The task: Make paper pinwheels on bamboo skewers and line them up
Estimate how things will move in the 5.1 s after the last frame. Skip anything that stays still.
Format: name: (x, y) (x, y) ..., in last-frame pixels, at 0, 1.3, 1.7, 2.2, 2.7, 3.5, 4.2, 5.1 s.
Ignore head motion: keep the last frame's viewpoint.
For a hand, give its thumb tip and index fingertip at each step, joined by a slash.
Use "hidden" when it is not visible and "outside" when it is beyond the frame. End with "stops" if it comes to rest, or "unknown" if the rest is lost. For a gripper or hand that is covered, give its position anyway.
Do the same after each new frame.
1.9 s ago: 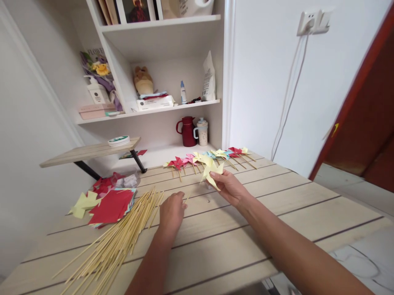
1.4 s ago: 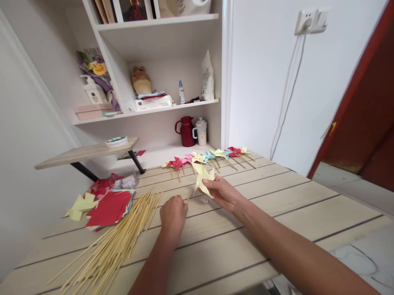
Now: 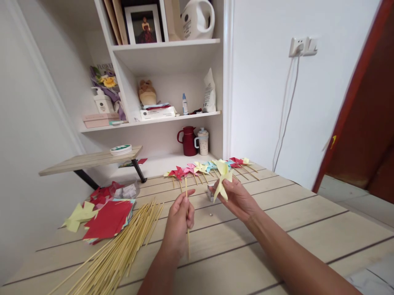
yellow paper pinwheel: (224, 175) (223, 183) (224, 185) (216, 198) (211, 209) (210, 206) stops
bamboo skewer: (187, 218) (186, 201) (183, 202) (187, 201) (192, 200) (199, 201) (203, 201) (206, 201)
left hand: (191, 196)/(195, 192) (190, 199)/(192, 197) (184, 200)/(187, 195) (190, 199)/(192, 199) (193, 202)/(197, 197) (195, 208)/(203, 216) (196, 209)/(204, 218) (197, 210)/(205, 210)
right hand: (223, 181)/(221, 179) (223, 185)/(222, 184) (224, 187)/(221, 184) (217, 198)/(222, 198) (220, 203)/(214, 206) (217, 202)/(215, 203) stops

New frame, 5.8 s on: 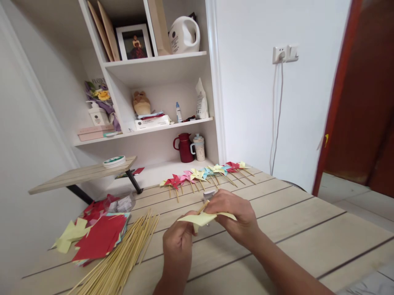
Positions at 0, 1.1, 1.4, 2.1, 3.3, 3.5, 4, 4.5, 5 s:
yellow paper pinwheel: (203, 218) (204, 219) (204, 219) (209, 224) (205, 225) (204, 227) (205, 221) (198, 202) (168, 197)
bamboo skewer: (199, 211) (200, 211) (201, 210) (203, 216) (199, 219) (198, 221) (188, 224) (180, 227) (178, 229)
left hand: (189, 222)/(199, 232) (189, 223)/(201, 226) (189, 222)/(200, 228) (186, 229)/(195, 229) (190, 229)/(195, 223) (190, 228)/(195, 222) (187, 228)/(197, 221) (189, 213)/(196, 215) (172, 206)/(173, 207)
right hand: (211, 213)/(205, 214) (211, 214)/(206, 214) (212, 212)/(206, 214) (214, 220)/(209, 220) (214, 218)/(205, 217) (215, 218)/(207, 215) (213, 214)/(208, 215) (202, 199)/(199, 192) (185, 225)/(192, 229)

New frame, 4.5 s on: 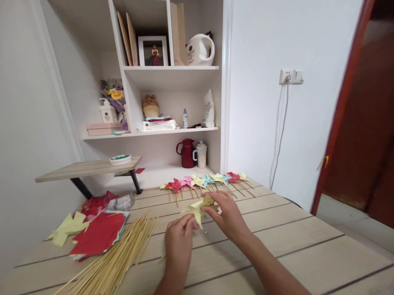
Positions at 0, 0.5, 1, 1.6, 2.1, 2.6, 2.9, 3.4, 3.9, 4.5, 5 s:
yellow paper pinwheel: (199, 207) (171, 199) (167, 197) (165, 197) (163, 196) (174, 183) (171, 183) (163, 184) (167, 178) (220, 155) (228, 169)
bamboo skewer: (180, 230) (178, 231) (177, 233) (177, 232) (175, 231) (183, 215) (182, 216) (179, 211) (183, 203) (233, 175) (239, 183)
left hand: (190, 218)/(197, 221) (174, 208)/(174, 209) (171, 209)/(171, 209) (170, 207)/(169, 208) (167, 205)/(168, 209) (182, 212)/(184, 214) (184, 213)/(184, 215) (181, 211)/(180, 212) (174, 208)/(177, 211) (167, 211)/(169, 216) (181, 211)/(181, 221)
right hand: (205, 205)/(202, 198) (186, 228)/(192, 234) (176, 251)/(177, 239) (180, 251)/(184, 253) (178, 253)/(182, 253) (182, 231)/(189, 238) (183, 229)/(189, 237) (185, 230)/(191, 234) (192, 220)/(195, 225) (238, 185)/(238, 188) (244, 189)/(247, 189)

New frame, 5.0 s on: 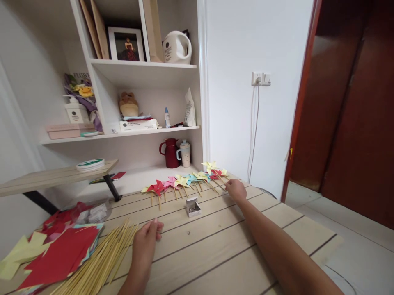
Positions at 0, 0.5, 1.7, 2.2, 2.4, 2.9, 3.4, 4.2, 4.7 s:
yellow paper pinwheel: (210, 167) hidden (214, 176) stops
red paper square: (62, 255) (62, 255) (62, 255) (62, 255) (62, 255) (62, 255) (62, 255) (68, 250) (62, 257)
left hand: (161, 217)/(163, 226) (164, 217)/(165, 228) (165, 219)/(167, 229) (152, 222)/(158, 226) (125, 225)/(136, 216) (141, 220)/(148, 218) (91, 219)/(95, 216) (75, 255)/(70, 252) (54, 249)/(55, 258)

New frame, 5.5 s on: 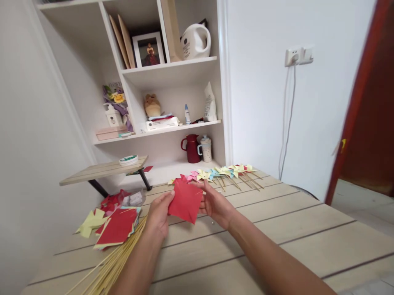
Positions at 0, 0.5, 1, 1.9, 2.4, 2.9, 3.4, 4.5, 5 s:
red paper square: (186, 200) (195, 211) (192, 200) (181, 203) (189, 201) (190, 203) (185, 194) (176, 207) (177, 207)
left hand: (177, 192)/(177, 192) (184, 203)/(185, 202) (170, 202)/(189, 207) (182, 205)/(183, 201) (181, 204)/(186, 203) (182, 204)/(185, 203) (182, 202)/(189, 196) (174, 201)/(179, 196) (175, 203)/(180, 196)
right hand: (203, 180)/(189, 185) (195, 201)/(197, 191) (202, 192)/(203, 191) (198, 193)/(195, 189) (200, 196)/(205, 197) (199, 197)/(205, 196) (193, 197)/(202, 200) (192, 208)/(197, 199) (194, 214)/(187, 208)

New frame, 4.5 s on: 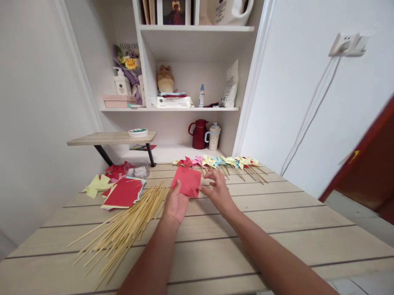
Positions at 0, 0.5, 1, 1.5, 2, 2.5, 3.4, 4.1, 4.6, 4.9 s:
red paper square: (187, 182) (188, 182) (189, 182) (193, 181) (188, 182) (193, 182) (198, 181) (203, 186) (206, 181) (203, 184)
left hand: (182, 178)/(187, 174) (182, 179)/(187, 174) (183, 179)/(190, 175) (188, 180)/(194, 175) (182, 178)/(188, 172) (185, 179)/(192, 174) (199, 188)/(198, 182) (204, 191)/(197, 175) (201, 185)/(196, 173) (200, 184)/(203, 182)
right hand: (200, 187)/(205, 180) (199, 192)/(194, 187) (194, 195)/(191, 189) (197, 188)/(198, 190) (198, 191)/(194, 186) (196, 192)/(194, 191) (197, 188)/(200, 186) (204, 184)/(204, 182) (207, 177)/(204, 176) (204, 179)/(203, 178)

